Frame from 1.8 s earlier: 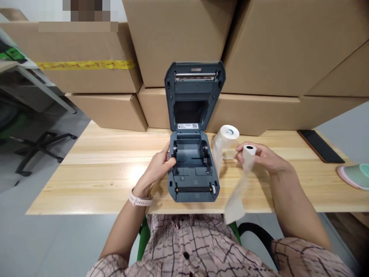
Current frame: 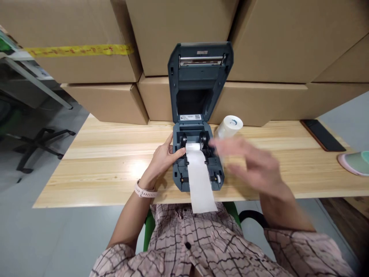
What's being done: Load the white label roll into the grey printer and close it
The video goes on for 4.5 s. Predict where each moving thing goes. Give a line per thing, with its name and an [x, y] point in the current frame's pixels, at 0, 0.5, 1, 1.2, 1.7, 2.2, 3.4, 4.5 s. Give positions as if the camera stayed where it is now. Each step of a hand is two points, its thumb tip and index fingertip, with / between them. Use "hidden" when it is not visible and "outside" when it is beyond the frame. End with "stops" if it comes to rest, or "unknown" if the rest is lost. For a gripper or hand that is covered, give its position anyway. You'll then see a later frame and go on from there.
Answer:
grey label printer: [196, 132] [197, 139] [198, 153] [198, 153] [200, 155] [201, 158] [195, 133] [194, 136]
small white paper roll with black core: [193, 147] [193, 147] hidden hidden hidden hidden [192, 148] [243, 152]
left hand: [187, 149]/[179, 133] [173, 138]/[170, 130] [190, 168]/[171, 144] [188, 167]/[168, 143] [196, 200]/[200, 199] [179, 209]/[184, 192] [181, 152]/[165, 123] [181, 150]/[169, 123]
right hand: [223, 165]/[214, 151] [243, 27]/[209, 51] [216, 172]/[201, 158] [218, 172]/[203, 159] [217, 176]/[201, 167] [212, 196]/[204, 163] [193, 148]/[188, 148] [251, 145]/[245, 133]

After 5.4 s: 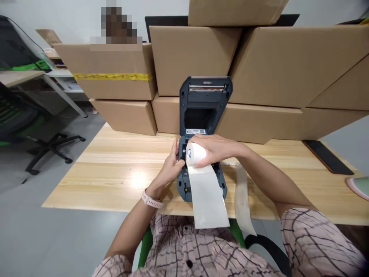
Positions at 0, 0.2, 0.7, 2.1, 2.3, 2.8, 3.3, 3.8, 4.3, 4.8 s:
grey label printer: [201, 142] [201, 142] [200, 142] [201, 142] [201, 143] [206, 155] [203, 167] [204, 171] [204, 170] [204, 166]
left hand: [185, 161]/[175, 136] [186, 162]/[175, 137] [186, 161]/[176, 137] [198, 177]/[182, 150] [197, 190]/[174, 162] [196, 195]/[170, 164] [193, 180]/[169, 158] [194, 187]/[178, 165] [199, 206]/[191, 216] [182, 199]/[175, 173]
right hand: [196, 166]/[190, 150] [193, 168]/[191, 153] [207, 196]/[194, 183] [208, 230]/[191, 193] [246, 130]/[242, 106] [256, 132]/[220, 120] [218, 195]/[205, 180] [211, 197]/[204, 178] [202, 195]/[201, 179] [221, 210]/[221, 169]

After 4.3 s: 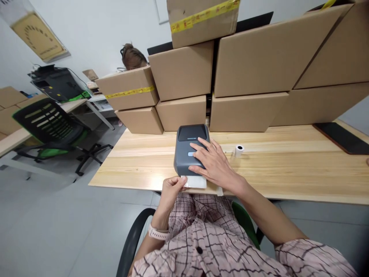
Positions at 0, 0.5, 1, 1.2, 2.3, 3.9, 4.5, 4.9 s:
grey label printer: [192, 150] [192, 148] [193, 149] [193, 151] [192, 146] [196, 141] stops
small white paper roll with black core: [239, 151] [239, 151] [239, 151] [239, 151] [239, 151] [239, 151] [239, 151] [225, 150]
left hand: [188, 176]/[185, 188] [175, 172]/[172, 155] [175, 170]/[169, 156] [175, 171]/[172, 158] unknown
right hand: [189, 167]/[192, 158] [204, 179]/[207, 150] [206, 177]/[214, 149] [204, 176]/[214, 150] [204, 179]/[211, 147] unknown

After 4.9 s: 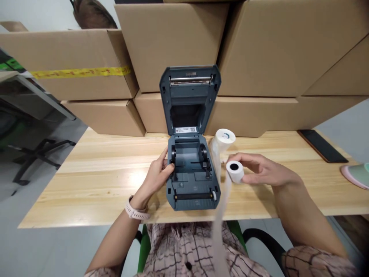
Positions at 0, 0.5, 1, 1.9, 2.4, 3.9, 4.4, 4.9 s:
grey label printer: [190, 148] [192, 145] [190, 144] [190, 144] [190, 146] [192, 169] [191, 167] [195, 163]
small white paper roll with black core: [234, 171] [190, 162] stops
left hand: [173, 164]/[170, 146] [173, 165]/[171, 146] [176, 164]/[171, 146] [174, 158]/[170, 146] [168, 154]/[172, 148] [188, 217]/[195, 224] [158, 204]/[167, 193] unknown
right hand: [237, 179]/[224, 168] [187, 166]/[182, 164] [203, 238]/[187, 196] [203, 229]/[191, 210] [226, 39]/[204, 48] [208, 194]/[198, 183] [190, 206]/[191, 191] [224, 203]/[229, 158]

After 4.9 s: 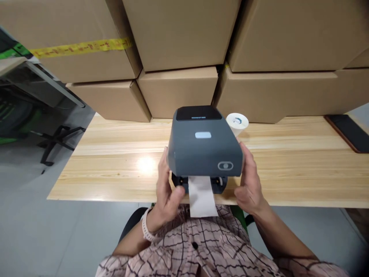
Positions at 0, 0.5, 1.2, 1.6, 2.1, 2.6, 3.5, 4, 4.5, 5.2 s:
grey label printer: [202, 148] [198, 129] [197, 127] [198, 131] [197, 131] [199, 132] [198, 127] stops
large white label roll: [236, 125] [236, 125] [236, 125] [236, 125] [236, 125] [216, 132] [192, 142] [195, 142] stops
small white paper roll with black core: [195, 147] [195, 147] [191, 152] [258, 146] [252, 141] hidden hidden [250, 143] stops
right hand: [231, 189]/[240, 143] [211, 89]/[245, 30] [190, 150]/[186, 149] [259, 154]/[245, 146] [249, 142]/[245, 126] unknown

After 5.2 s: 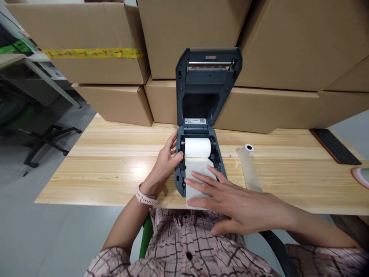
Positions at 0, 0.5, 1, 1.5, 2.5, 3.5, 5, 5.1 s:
grey label printer: [201, 132] [201, 132] [204, 139] [201, 157] [202, 160] [203, 159] [201, 144] [200, 144]
large white label roll: [197, 148] [197, 148] [197, 148] hidden hidden hidden [207, 149] [236, 142]
left hand: [184, 151]/[178, 130] [198, 183]/[176, 150] [185, 189]/[164, 159] [185, 178]/[170, 154] [188, 200]/[195, 205] [171, 185]/[173, 161] [179, 156]/[181, 134] [179, 156]/[181, 134]
right hand: [210, 238]/[187, 206] [250, 157]/[237, 133] unknown

